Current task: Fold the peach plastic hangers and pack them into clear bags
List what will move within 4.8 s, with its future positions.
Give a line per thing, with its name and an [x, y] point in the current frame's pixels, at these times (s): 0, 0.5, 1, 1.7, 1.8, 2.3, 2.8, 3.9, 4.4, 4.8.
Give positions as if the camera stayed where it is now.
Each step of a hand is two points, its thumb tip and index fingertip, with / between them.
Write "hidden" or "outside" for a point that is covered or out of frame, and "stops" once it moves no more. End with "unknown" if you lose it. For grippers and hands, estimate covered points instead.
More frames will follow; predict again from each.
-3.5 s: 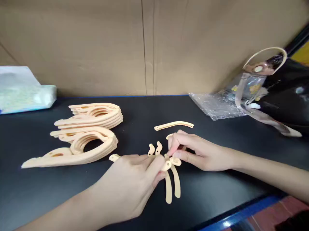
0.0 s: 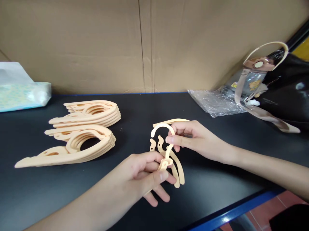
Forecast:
peach plastic hanger hook: [171, 132] [162, 128] [144, 118] [145, 120] [143, 119] [150, 124] [154, 124] [154, 126] [152, 101] [168, 99]
peach plastic hanger arm: [150, 187] [138, 186] [122, 181] [121, 183] [121, 182] [123, 186] [125, 188] [128, 185] [147, 139] [158, 123]
peach plastic hanger arm: [172, 121] [168, 122] [171, 130] [171, 128] [172, 126] [169, 144] [170, 144] [169, 150] [172, 123] [184, 110]
left hand: [177, 174]/[174, 170] [168, 153]/[170, 161] [150, 137]/[156, 132] [151, 137]/[157, 138] [149, 136]/[155, 135] [152, 140]/[162, 141] [158, 142]/[166, 142] [156, 148]/[165, 149] [154, 139]/[159, 134] [147, 143]/[148, 127]
right hand: [162, 138]/[176, 149] [168, 131]/[168, 133] [175, 123]/[171, 124] [173, 131]/[172, 128] [173, 129]/[174, 130] [174, 148]/[172, 146] [175, 150]/[174, 148] [173, 154]/[173, 151] [173, 127]/[174, 125] [183, 111]/[190, 113]

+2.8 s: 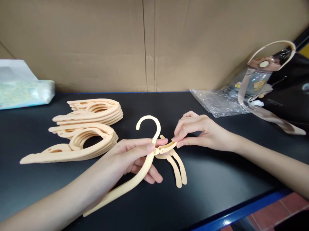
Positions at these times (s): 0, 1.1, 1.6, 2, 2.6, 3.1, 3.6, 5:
peach plastic hanger hook: [157, 123] [157, 125] [155, 100] [170, 98] [174, 103] [177, 103] [177, 103] [177, 111]
peach plastic hanger arm: [127, 186] [130, 183] [150, 137] [160, 122] [168, 126] [166, 124] [166, 124] [168, 139]
peach plastic hanger arm: [173, 144] [172, 149] [175, 122] [186, 110] [190, 115] [185, 113] [185, 113] [200, 117]
peach hanger end piece with clip notch: [171, 161] [171, 161] [171, 161] [171, 161] [171, 161] [169, 169] [155, 149] [147, 156]
peach hanger end piece with clip notch: [176, 155] [176, 155] [176, 155] [176, 155] [176, 155] [176, 155] [173, 144] [184, 151]
left hand: [161, 141]/[168, 142] [159, 147]/[167, 148] [157, 138]/[161, 133] [149, 141]/[151, 126] [158, 155]/[161, 133] [151, 162]/[166, 164] [157, 166]/[154, 176] [153, 151]/[145, 161]
right hand: [178, 150]/[176, 148] [176, 154]/[175, 150] [176, 127]/[177, 124] [186, 111]/[193, 112] [191, 113]/[197, 117] [187, 123]/[194, 134] [184, 142]/[178, 150] [173, 140]/[169, 141]

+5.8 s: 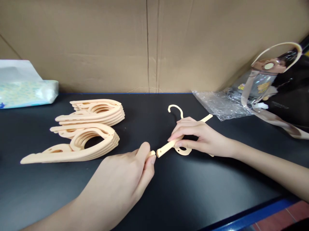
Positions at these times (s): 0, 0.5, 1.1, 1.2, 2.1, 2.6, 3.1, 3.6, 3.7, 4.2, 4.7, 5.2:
peach plastic hanger hook: [181, 110] [180, 109] [182, 109] [183, 109] [181, 115] [187, 112] [187, 108] [184, 110] [175, 115] [173, 144] [178, 142] [173, 133]
peach plastic hanger arm: [169, 146] [169, 152] [168, 153] [168, 154] [168, 152] [187, 164] [177, 150] [178, 150] [177, 154] [180, 172] [172, 159] [162, 131]
peach plastic hanger arm: [202, 121] [199, 121] [206, 127] [205, 127] [207, 125] [209, 130] [201, 131] [194, 107] [189, 112] [180, 144] [185, 150] [178, 138]
peach hanger end piece with clip notch: [150, 156] [150, 162] [150, 163] [150, 163] [127, 167] [111, 170] [165, 139] hidden hidden hidden [168, 140] [169, 128]
left hand: [149, 155]/[145, 171] [156, 160]/[146, 170] [153, 163]/[146, 175] [152, 162]/[146, 175] [150, 161]/[141, 178] [160, 177]/[164, 182] [152, 159]/[168, 157] [155, 166]/[177, 160] [156, 167]/[177, 161] [151, 161]/[174, 163] [161, 160]/[166, 140] [171, 174]/[177, 153]
right hand: [175, 146]/[171, 146] [175, 152]/[169, 150] [175, 154]/[170, 153] [175, 154]/[170, 153] [174, 154]/[169, 152] [200, 152]/[195, 144] [188, 145]/[178, 122] [186, 137]/[178, 134] [186, 135]/[179, 134] [185, 137]/[175, 135] [184, 138]/[169, 135] [182, 133]/[177, 129]

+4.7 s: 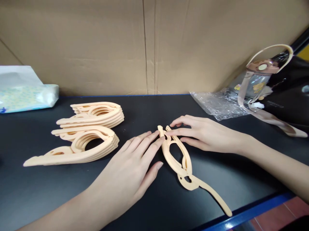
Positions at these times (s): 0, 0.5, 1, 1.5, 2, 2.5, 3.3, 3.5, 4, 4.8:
peach plastic hanger hook: [176, 142] [171, 134] [161, 126] [162, 123] [160, 125] [160, 125] [159, 124] stops
peach plastic hanger arm: [170, 158] [161, 132] [149, 121] [148, 120] [149, 121] [148, 120] [147, 119] [147, 119] [146, 120] [143, 118]
peach plastic hanger arm: [183, 150] [176, 138] [171, 148] [174, 144] [172, 151] [169, 149] [166, 151] stops
peach hanger end piece with clip notch: [167, 141] [167, 129] [155, 120] [155, 117] [156, 119] [156, 118] [155, 117] [155, 117] [154, 117] [150, 114]
peach hanger end piece with clip notch: [199, 184] [199, 184] [199, 184] [199, 183] [211, 163] [202, 154] [203, 157] [203, 155] [203, 154] [198, 153]
left hand: [159, 160]/[164, 140] [170, 174]/[175, 153] [164, 161]/[155, 136] [170, 155]/[171, 138] [175, 159]/[176, 144] [180, 150]/[184, 151] [181, 154]/[187, 156] [182, 153]/[188, 155] [182, 152]/[189, 151] [183, 154]/[190, 155]
right hand: [182, 139]/[168, 136] [180, 133]/[175, 129] [179, 149]/[170, 141] [189, 194]/[194, 171] [203, 170]/[199, 158] [202, 154]/[201, 161] [201, 161]/[203, 166] [201, 158]/[201, 162] [199, 158]/[196, 155] [201, 160]/[186, 156]

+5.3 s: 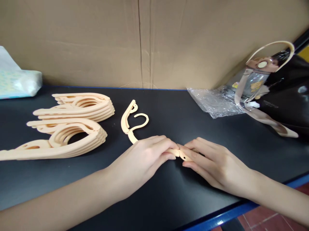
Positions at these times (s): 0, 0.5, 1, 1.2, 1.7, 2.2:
peach plastic hanger hook: [147, 118] [158, 117] [160, 120] [162, 121] [171, 137] [164, 152]
peach plastic hanger arm: [127, 114] [132, 114] [144, 115] [145, 116] [166, 158] [167, 169]
peach plastic hanger arm: [157, 151] [174, 150] [180, 155] [180, 151] [181, 141] [170, 139]
peach hanger end piece with clip notch: [133, 109] [136, 111] [149, 113] [150, 114] [159, 141] [159, 161]
peach hanger end piece with clip notch: [186, 158] [194, 136] [182, 149] [189, 149] [169, 131] [159, 146]
left hand: [172, 151]/[178, 154] [162, 138]/[159, 128] [168, 143]/[162, 130] [169, 145]/[163, 133] [153, 147]/[166, 135] [162, 167]/[166, 134]
right hand: [187, 161]/[178, 154] [201, 150]/[191, 150] [192, 169]/[182, 155] [196, 156]/[184, 157] [174, 127]/[169, 125] [168, 143]/[165, 127]

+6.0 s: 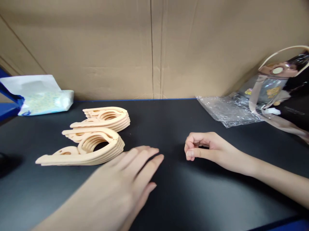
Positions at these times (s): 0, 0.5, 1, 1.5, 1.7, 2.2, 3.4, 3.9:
left hand: [149, 177]/[162, 158] [168, 159]/[170, 140] [164, 155]/[170, 140] [163, 154]/[163, 136] [163, 154]/[164, 136] unknown
right hand: [184, 154]/[193, 157] [188, 144]/[196, 150] [196, 142]/[201, 147] [182, 157]/[171, 135] [182, 157]/[171, 135] unknown

